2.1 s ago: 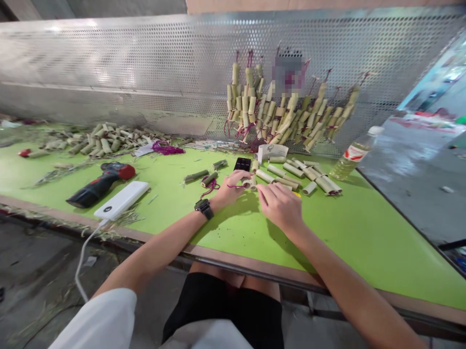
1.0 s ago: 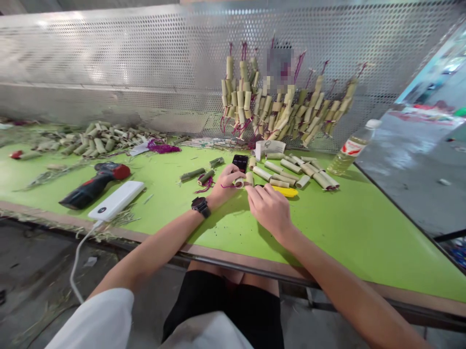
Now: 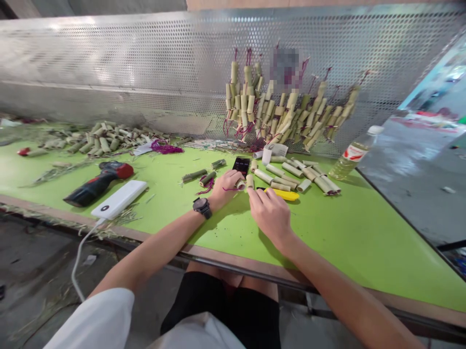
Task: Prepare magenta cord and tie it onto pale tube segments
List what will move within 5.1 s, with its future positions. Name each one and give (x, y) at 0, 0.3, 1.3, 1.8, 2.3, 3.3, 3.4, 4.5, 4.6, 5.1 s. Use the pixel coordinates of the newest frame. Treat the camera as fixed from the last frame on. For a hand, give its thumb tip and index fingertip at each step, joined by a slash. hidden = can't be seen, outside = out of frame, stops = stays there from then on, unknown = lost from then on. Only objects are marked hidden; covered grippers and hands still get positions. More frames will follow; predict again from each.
length of magenta cord: (231, 189) (230, 187) (232, 191) (237, 192) (237, 192) (239, 191) (239, 191) (238, 192) (240, 193) (243, 194)

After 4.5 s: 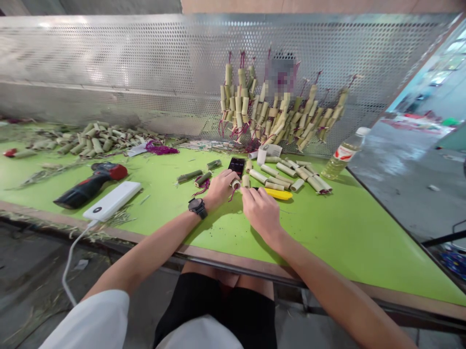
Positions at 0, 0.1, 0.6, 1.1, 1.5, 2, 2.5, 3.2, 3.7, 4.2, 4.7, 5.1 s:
pale tube segment: (235, 183) (236, 183) (236, 183) (237, 183) (236, 183) (237, 183) (241, 184) (248, 188) (245, 182) (239, 185) stops
length of magenta cord: (233, 192) (235, 193) (238, 194) (236, 194) (237, 195) (239, 196) (241, 195) (254, 192) (245, 193) (240, 193) (244, 194) (237, 194)
left hand: (236, 180)/(237, 183) (235, 180)/(237, 183) (235, 180)/(236, 183) (235, 180)/(236, 183) (235, 180)/(236, 183) (238, 179)/(237, 182) (238, 179)/(238, 180) (248, 194)/(246, 189) (238, 189)/(238, 183) (233, 186)/(237, 182) (237, 191)/(237, 185) (236, 189)/(236, 185)
right hand: (247, 193)/(242, 188) (247, 192)/(242, 188) (246, 192)/(243, 190) (248, 192)/(243, 189) (247, 191)/(243, 188) (246, 191)/(244, 188) (248, 191)/(246, 188) (256, 188)/(252, 188) stops

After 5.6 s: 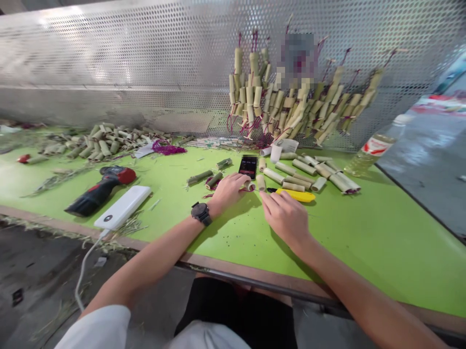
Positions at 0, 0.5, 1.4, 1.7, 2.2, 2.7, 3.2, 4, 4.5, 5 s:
pale tube segment: (249, 185) (249, 185) (248, 185) (249, 186) (249, 185) (256, 182) (261, 188) (264, 187) stops
length of magenta cord: (246, 190) (245, 189) (247, 190) (247, 191) (247, 190) (260, 184) (276, 190) (275, 189) (277, 196) (278, 194)
left hand: (246, 187)/(248, 184) (247, 187)/(249, 183) (245, 186)/(250, 185) (245, 185)/(248, 185) (244, 185)/(249, 185) (252, 188)/(258, 180) (256, 192)/(262, 184) (254, 191)/(259, 183) (258, 196)/(265, 188) (260, 194)/(265, 188)

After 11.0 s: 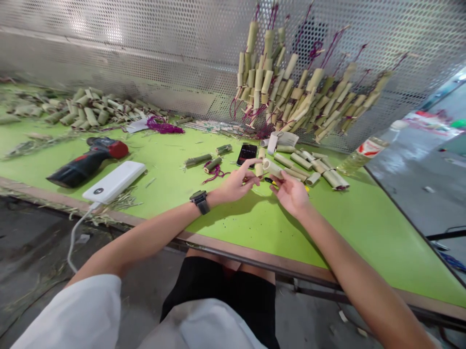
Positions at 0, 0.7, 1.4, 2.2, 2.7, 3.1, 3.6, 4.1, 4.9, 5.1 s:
pale tube segment: (272, 169) (282, 181) (268, 171) (268, 174) (268, 175) (267, 176) stops
length of magenta cord: hidden hidden (212, 191) (209, 182) stops
left hand: (259, 182)/(263, 164) (252, 172)/(255, 172) (260, 173)/(259, 174) (260, 170)/(264, 178) unknown
right hand: (278, 171)/(276, 172) (285, 175)/(281, 174) (276, 171)/(272, 173) (267, 177)/(264, 176) stops

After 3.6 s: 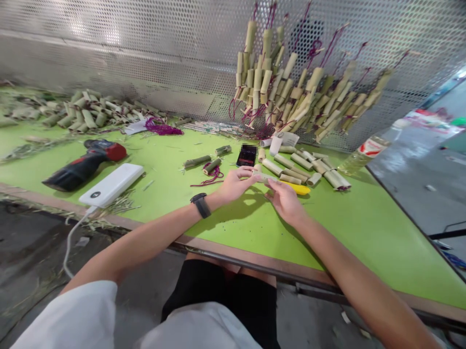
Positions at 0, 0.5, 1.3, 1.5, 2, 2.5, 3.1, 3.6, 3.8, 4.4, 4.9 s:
pale tube segment: (264, 178) (264, 176) (264, 176) (264, 177) (266, 177) (265, 176) (255, 167) (252, 165) (259, 171) stops
left hand: (263, 176)/(261, 182) (265, 177)/(262, 180) (261, 177)/(262, 179) (262, 177)/(262, 180) (267, 179)/(264, 184) (264, 178)/(265, 180) (255, 170)/(257, 169) (251, 165)/(252, 169) (257, 171)/(259, 172) (256, 172)/(258, 176) (257, 172)/(258, 176)
right hand: (266, 178)/(263, 179) (266, 179)/(262, 177) (265, 178)/(264, 177) (265, 179)/(262, 177) (266, 180)/(262, 176) (266, 178)/(265, 178) (258, 186)/(269, 187) (262, 188)/(262, 193) (263, 184)/(265, 189) stops

